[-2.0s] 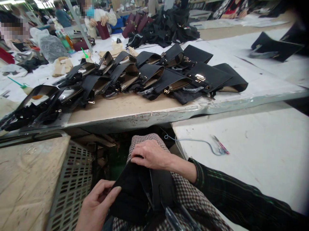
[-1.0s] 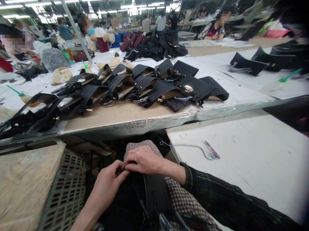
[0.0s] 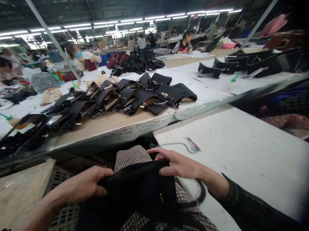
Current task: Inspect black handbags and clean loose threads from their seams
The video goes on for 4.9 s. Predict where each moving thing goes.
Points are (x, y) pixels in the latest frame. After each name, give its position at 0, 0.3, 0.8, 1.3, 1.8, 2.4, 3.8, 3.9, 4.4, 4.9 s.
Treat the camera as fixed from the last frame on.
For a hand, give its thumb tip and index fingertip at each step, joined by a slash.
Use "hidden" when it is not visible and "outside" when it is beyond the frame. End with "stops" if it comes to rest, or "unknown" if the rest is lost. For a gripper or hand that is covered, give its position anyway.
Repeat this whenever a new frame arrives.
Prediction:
black handbag with gold clasp: (138, 194) (137, 189) (138, 182) (139, 185) (140, 188) (140, 189) (141, 180) (142, 181) (140, 184) (139, 184)
left hand: (107, 192)/(117, 188) (119, 188)/(128, 169) (125, 174)/(130, 165) (125, 177)/(130, 165) (125, 177)/(130, 163) (131, 178)/(138, 169) (133, 167)/(127, 173) (134, 167)/(127, 173) (133, 166)/(126, 170) (132, 164)/(127, 169)
right hand: (164, 173)/(150, 154) (158, 171)/(147, 161) (149, 168)/(142, 156) (140, 171)/(141, 163) (143, 171)/(142, 168) (140, 177)/(143, 173) (149, 159)/(149, 165) (149, 160)/(151, 167) (151, 163)/(149, 169) (150, 162)/(148, 167)

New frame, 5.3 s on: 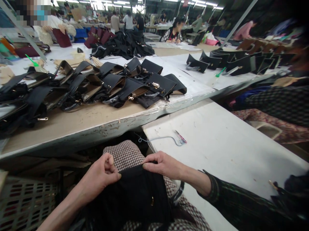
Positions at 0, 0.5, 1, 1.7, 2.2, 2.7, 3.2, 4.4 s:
black handbag with gold clasp: (133, 196) (134, 202) (134, 198) (132, 193) (134, 190) (135, 189) (134, 194) (141, 188)
left hand: (121, 174)/(113, 169) (121, 175)/(115, 168) (122, 174)/(116, 168) (111, 182)/(114, 181) (115, 174)/(118, 177) (119, 169)/(115, 179) (114, 176)/(118, 181) (120, 174)/(115, 184)
right hand: (145, 166)/(142, 172) (129, 173)/(135, 177) (142, 169)/(141, 177) (135, 165)/(138, 169) (122, 170)/(118, 170) (123, 169)/(118, 171) (129, 168)/(119, 172) (156, 162)/(164, 167)

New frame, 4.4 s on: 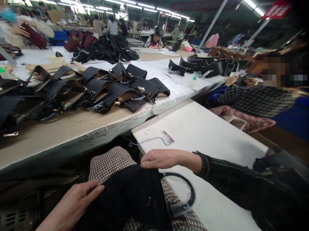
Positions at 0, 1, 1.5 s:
black handbag with gold clasp: (129, 198) (126, 214) (118, 217)
left hand: (107, 186)/(102, 198) (108, 192)/(104, 199) (102, 198)/(95, 204)
right hand: (144, 167)/(151, 170) (141, 178)/(142, 177) (120, 186)/(119, 183)

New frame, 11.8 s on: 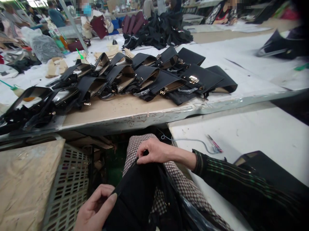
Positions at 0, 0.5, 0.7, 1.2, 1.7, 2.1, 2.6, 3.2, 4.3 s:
black handbag with gold clasp: (145, 196) (146, 195) (142, 198) (144, 202) (142, 208) (144, 198) (148, 193) (152, 189) (171, 209)
left hand: (117, 194)/(115, 203) (119, 192)/(112, 202) (127, 179)/(125, 180) (119, 190)/(115, 199) (117, 204)/(114, 212) (119, 191)/(111, 203) (141, 165)/(136, 171) (147, 161)/(146, 160) (137, 194)/(140, 189)
right hand: (139, 162)/(140, 161) (138, 161)/(139, 157) (137, 163)/(133, 161) (140, 166)/(136, 165) (139, 166)/(137, 166) (139, 167)/(137, 165) (146, 163)/(142, 159) (150, 161)/(148, 160) (217, 195)/(188, 164)

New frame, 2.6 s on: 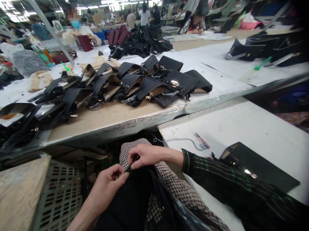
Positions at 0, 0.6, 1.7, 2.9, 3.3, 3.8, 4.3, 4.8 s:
black handbag with gold clasp: (136, 200) (141, 195) (156, 212) (158, 198) (158, 200) (158, 202) stops
left hand: (129, 172)/(125, 179) (135, 167)/(135, 166) (122, 203)/(126, 197) (142, 178)/(145, 168) (143, 179)/(147, 172) (142, 178)/(146, 170) (152, 181)/(152, 184) (150, 181)/(152, 178)
right hand: (134, 169)/(130, 166) (138, 167)/(136, 166) (194, 191)/(169, 164) (166, 176)/(163, 174) (165, 175)/(166, 175) (162, 171)/(169, 173) stops

